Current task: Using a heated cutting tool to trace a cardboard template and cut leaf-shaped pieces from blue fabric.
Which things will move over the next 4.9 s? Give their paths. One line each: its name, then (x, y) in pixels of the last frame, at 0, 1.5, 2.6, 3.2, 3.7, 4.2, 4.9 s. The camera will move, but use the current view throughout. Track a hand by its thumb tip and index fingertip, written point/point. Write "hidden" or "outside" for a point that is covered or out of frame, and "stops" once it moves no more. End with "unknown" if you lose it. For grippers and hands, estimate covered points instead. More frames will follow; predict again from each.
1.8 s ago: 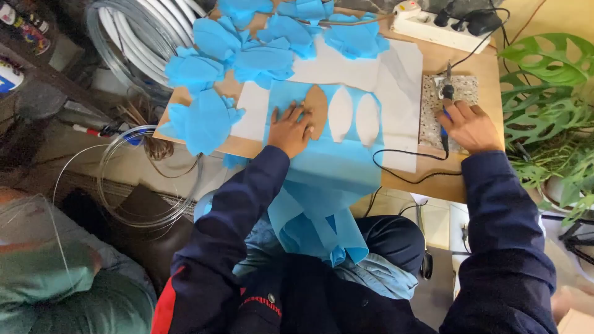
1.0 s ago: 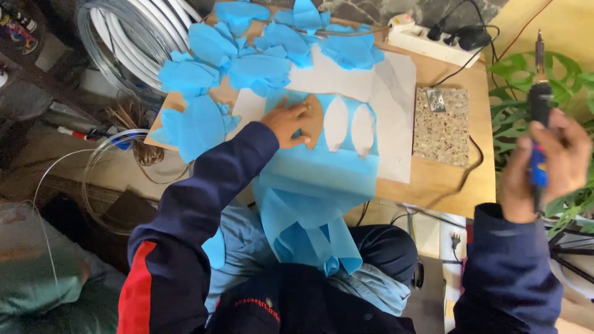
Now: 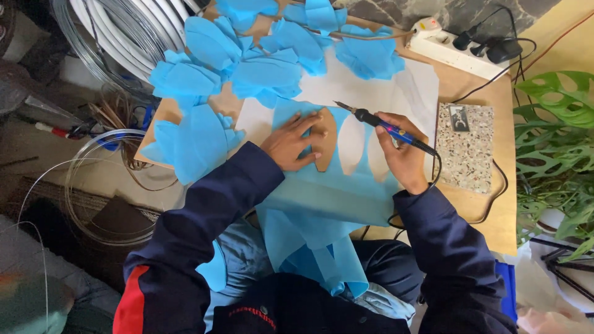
blue and black soldering iron: (382, 125) (367, 128) (338, 188) (330, 206) (328, 218) (383, 163) (361, 129)
right hand: (379, 126)/(379, 116) (364, 125)/(363, 122) (336, 182)/(335, 177) (326, 201)/(327, 197) (321, 213)/(324, 207) (381, 160)/(380, 158) (358, 127)/(358, 123)

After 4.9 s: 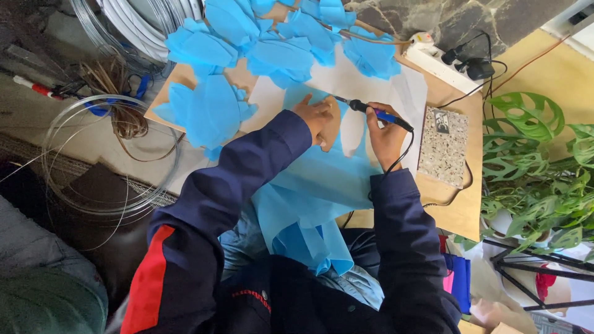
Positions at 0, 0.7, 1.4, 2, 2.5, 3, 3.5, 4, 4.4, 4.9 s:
blue and black soldering iron: (371, 111) (363, 139) (353, 170) (348, 183) (388, 140) (351, 95) (345, 92) (335, 96) (332, 105) (333, 112)
right hand: (369, 109)/(370, 106) (363, 134)/(361, 133) (348, 165)/(350, 163) (342, 179)/(344, 176) (384, 137)/(386, 134) (350, 93)/(350, 93) (343, 89)/(344, 91) (332, 92)/(333, 96) (329, 100)/(329, 105) (332, 108)/(330, 113)

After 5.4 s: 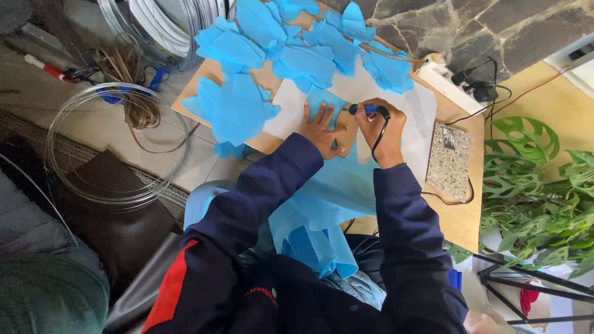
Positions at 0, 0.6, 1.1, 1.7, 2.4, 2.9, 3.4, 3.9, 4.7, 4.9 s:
blue and black soldering iron: (364, 109) (368, 103) (380, 103) (374, 107) (378, 116) (367, 115) (368, 126) (374, 138) (414, 156) (417, 156)
left hand: (345, 147)/(344, 129) (345, 145)/(345, 129) (345, 147)/(345, 129) (345, 148)/(346, 128) (344, 149)/(339, 107) (342, 148)/(336, 106) (343, 149)/(335, 107) (344, 148)/(336, 108) (345, 149)/(345, 124) (344, 149)/(345, 125)
right hand: (365, 105)/(363, 110) (367, 99)/(367, 105) (381, 99)/(379, 106) (374, 103)/(374, 108) (378, 111)/(379, 116) (369, 110)/(368, 117) (372, 121)/(368, 127) (376, 133)/(372, 139) (419, 153)/(414, 153) (420, 154)/(419, 154)

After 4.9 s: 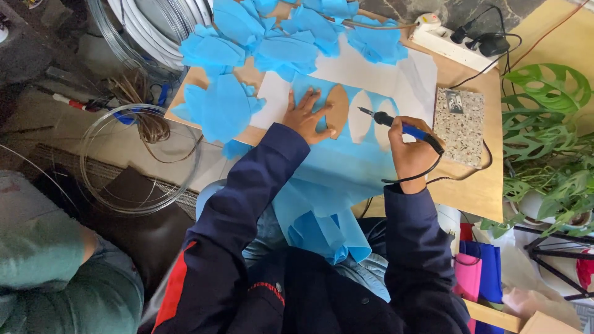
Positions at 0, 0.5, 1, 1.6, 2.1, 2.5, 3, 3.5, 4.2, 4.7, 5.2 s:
blue and black soldering iron: (397, 124) (391, 125) (370, 126) (343, 120) (339, 117) (340, 122) (347, 127) (348, 130) (360, 148) (365, 156) (361, 141)
left hand: (335, 131)/(332, 107) (334, 131)/(331, 110) (332, 132)/(333, 87) (333, 133)/(329, 81) (332, 132)/(327, 80) (334, 133)/(327, 82) (334, 134)/(327, 97) (330, 140)/(328, 109) (328, 144)/(329, 110) (330, 143)/(329, 110) (319, 125)/(324, 113)
right hand: (401, 122)/(399, 122) (395, 122)/(392, 122) (371, 123)/(369, 124) (344, 114)/(344, 111) (339, 113)/(339, 110) (341, 116)/(341, 117) (351, 121)/(347, 123) (351, 125)/(347, 126) (354, 142)/(365, 151) (360, 150)/(368, 155) (363, 136)/(361, 134)

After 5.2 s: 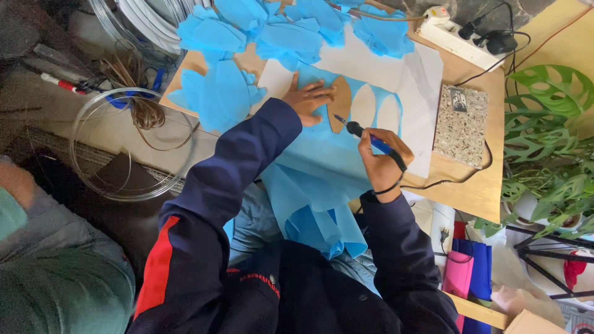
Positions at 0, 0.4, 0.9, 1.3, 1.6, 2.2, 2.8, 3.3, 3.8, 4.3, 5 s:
blue and black soldering iron: (367, 136) (355, 131) (355, 140) (364, 154) (367, 155) (387, 151) (384, 149) (390, 149) (396, 144) (392, 105) (386, 89)
left hand: (321, 118)/(327, 106) (323, 118)/(329, 101) (322, 120)/(331, 102) (324, 120)/(331, 101) (335, 114)/(335, 99) (328, 135)/(334, 102) (328, 134)/(334, 102) (328, 134)/(335, 101) (335, 113)/(333, 100) (337, 117)/(337, 99) (337, 119)/(337, 99)
right hand: (369, 132)/(367, 130) (356, 125)/(354, 124) (355, 135)/(353, 135) (364, 147)/(365, 150) (367, 148)/(368, 150) (386, 148)/(389, 151) (382, 142)/(384, 146) (391, 143)/(390, 146) (398, 142)/(397, 142) (394, 102)/(394, 101) (384, 84)/(385, 84)

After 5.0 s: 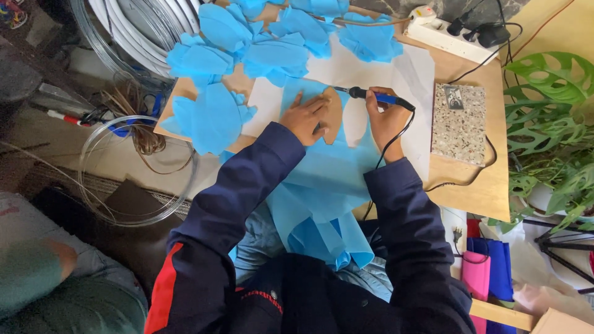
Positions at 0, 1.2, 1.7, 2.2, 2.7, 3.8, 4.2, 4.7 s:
blue and black soldering iron: (372, 96) (366, 135) (355, 155) (351, 166) (350, 173) (380, 172) (480, 137) (461, 117)
right hand: (370, 92)/(371, 92) (364, 129)/(365, 128) (353, 149)/(353, 149) (350, 160)/(348, 159) (347, 167)/(347, 165) (376, 167)/(375, 164) (476, 138)/(472, 129) (462, 123)/(456, 119)

